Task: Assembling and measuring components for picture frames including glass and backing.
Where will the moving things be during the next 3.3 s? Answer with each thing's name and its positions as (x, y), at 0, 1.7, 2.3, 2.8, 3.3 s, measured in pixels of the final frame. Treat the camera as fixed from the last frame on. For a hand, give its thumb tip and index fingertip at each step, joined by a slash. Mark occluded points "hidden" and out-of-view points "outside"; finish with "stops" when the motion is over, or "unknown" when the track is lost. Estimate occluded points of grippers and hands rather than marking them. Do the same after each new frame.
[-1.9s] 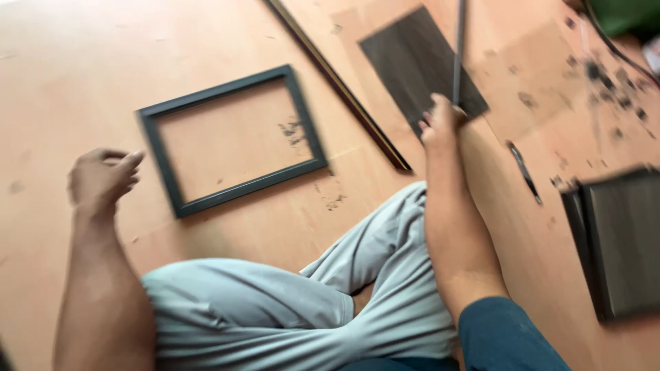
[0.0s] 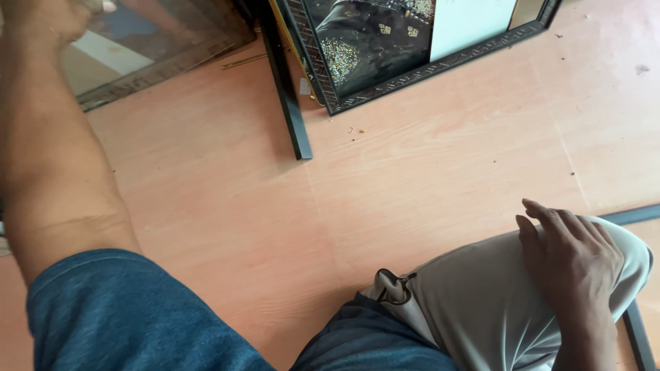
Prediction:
right hand: (523, 220)/(530, 207) outside outside outside outside

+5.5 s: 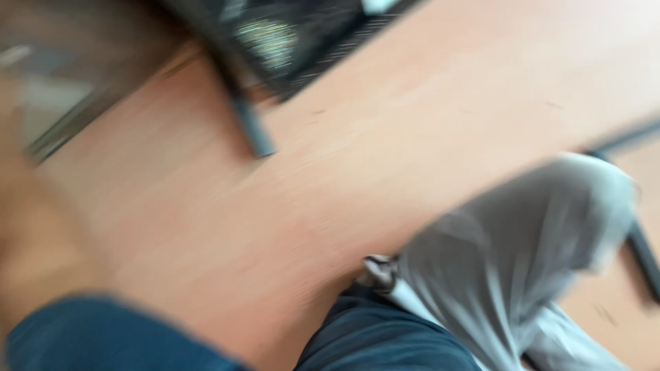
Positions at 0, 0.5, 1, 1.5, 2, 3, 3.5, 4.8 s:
black rectangular picture frame: (645, 196) (645, 196) (645, 196) (527, 98) (512, 88) (509, 90) (504, 82) outside
dark wood-grain backing board: outside outside (634, 206) outside (511, 103) (510, 91) (486, 80) outside

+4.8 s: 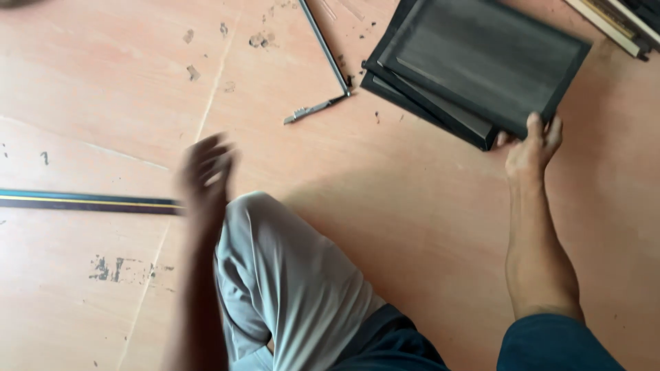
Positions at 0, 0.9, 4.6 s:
black rectangular picture frame: (485, 57) (452, 65) outside
dark wood-grain backing board: (485, 57) (452, 63) outside
stack of black frames with backing boards: (433, 95) (433, 95) outside
left hand: (229, 158)/(219, 139) (384, 65)/(360, 66) (88, 331)/(95, 333)
right hand: (530, 110)/(539, 100) (490, 129)/(499, 121) outside

